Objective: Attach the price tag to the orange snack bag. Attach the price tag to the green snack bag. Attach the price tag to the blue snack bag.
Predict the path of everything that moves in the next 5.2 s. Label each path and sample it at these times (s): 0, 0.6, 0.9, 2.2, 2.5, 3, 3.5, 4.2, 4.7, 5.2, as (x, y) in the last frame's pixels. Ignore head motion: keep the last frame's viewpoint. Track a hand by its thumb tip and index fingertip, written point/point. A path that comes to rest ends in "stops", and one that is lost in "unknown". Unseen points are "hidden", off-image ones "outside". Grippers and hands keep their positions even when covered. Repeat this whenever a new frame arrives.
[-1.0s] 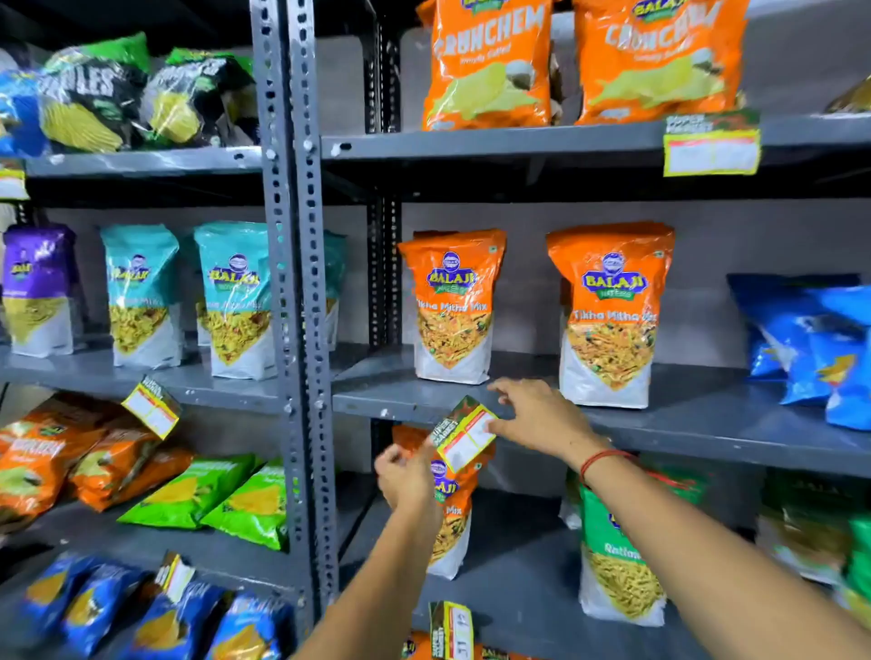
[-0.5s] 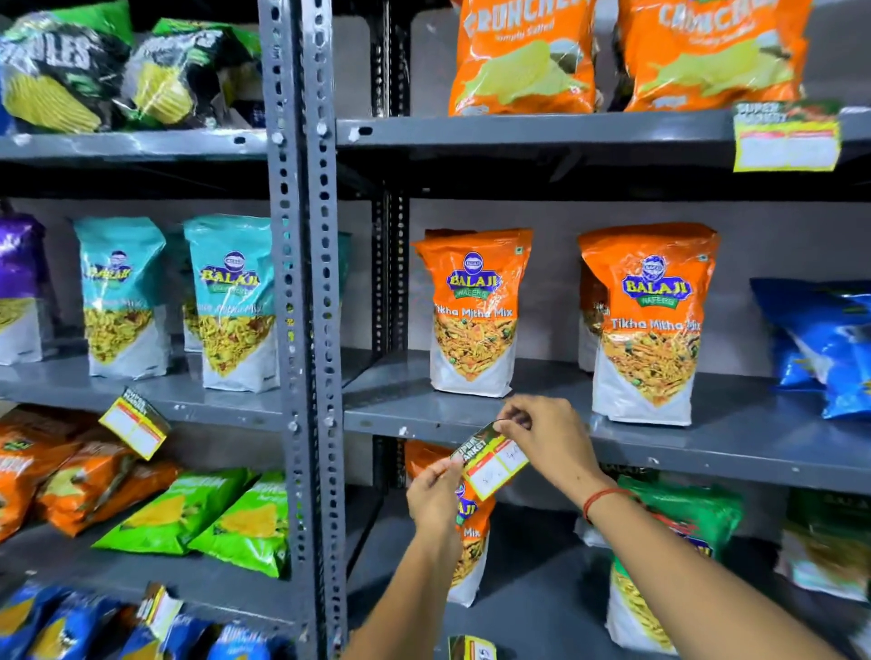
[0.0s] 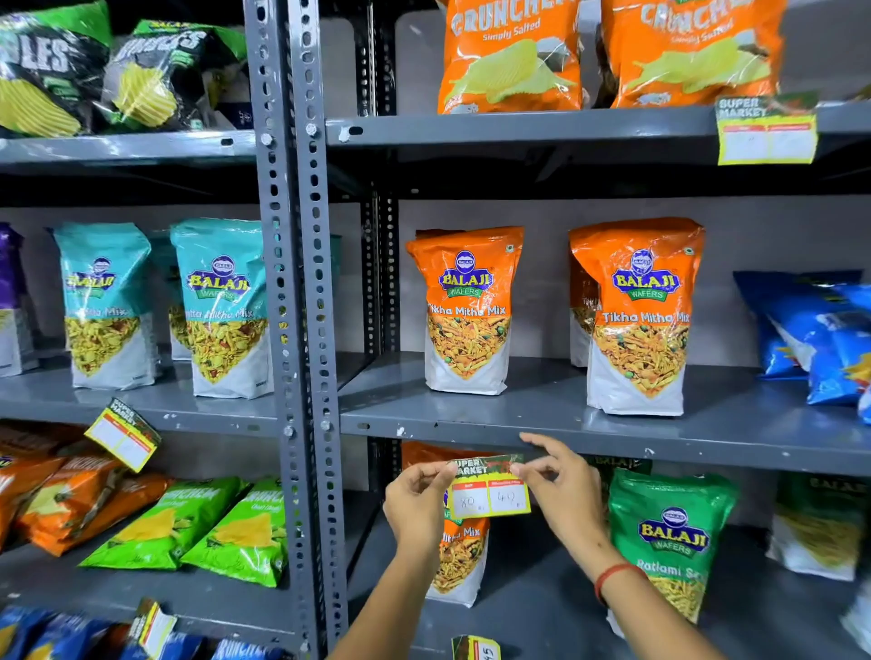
yellow price tag marked 80/40: (489, 489) (490, 454) (491, 454) hidden hidden hidden (487, 459) stops
left hand: (455, 468)/(453, 471) (459, 428)/(458, 434) (464, 423)/(452, 434) outside outside outside outside outside outside outside
right hand: (512, 468)/(517, 451) (525, 435)/(528, 443) (524, 432)/(538, 437) outside outside outside outside outside outside outside

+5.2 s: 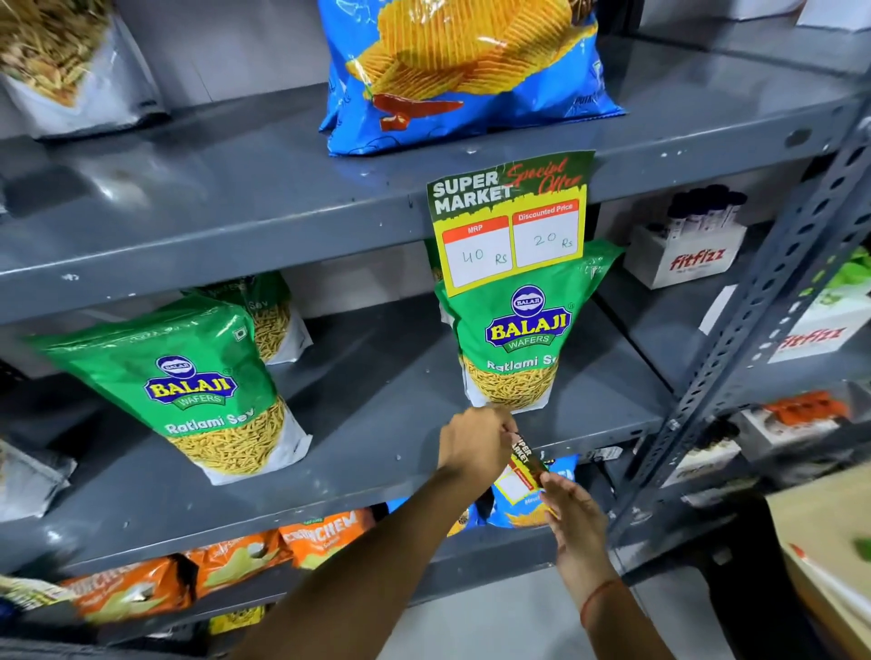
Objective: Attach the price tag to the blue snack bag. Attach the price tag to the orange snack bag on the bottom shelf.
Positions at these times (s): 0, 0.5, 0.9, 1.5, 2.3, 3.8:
yellow supermarket price tag: (519, 471) (520, 510) (528, 474) (508, 478) hidden hidden
yellow supermarket price tag: (30, 593) (30, 593) (30, 593) (30, 593) (13, 592) outside
left hand: (503, 429)/(512, 430) (482, 497)/(487, 501) (487, 469)/(491, 473) (462, 481)/(437, 493) (22, 636)/(37, 629) outside
right hand: (541, 483)/(545, 481) (546, 498)/(552, 492) (554, 461)/(559, 456) (504, 467)/(529, 453) outside (3, 612)/outside

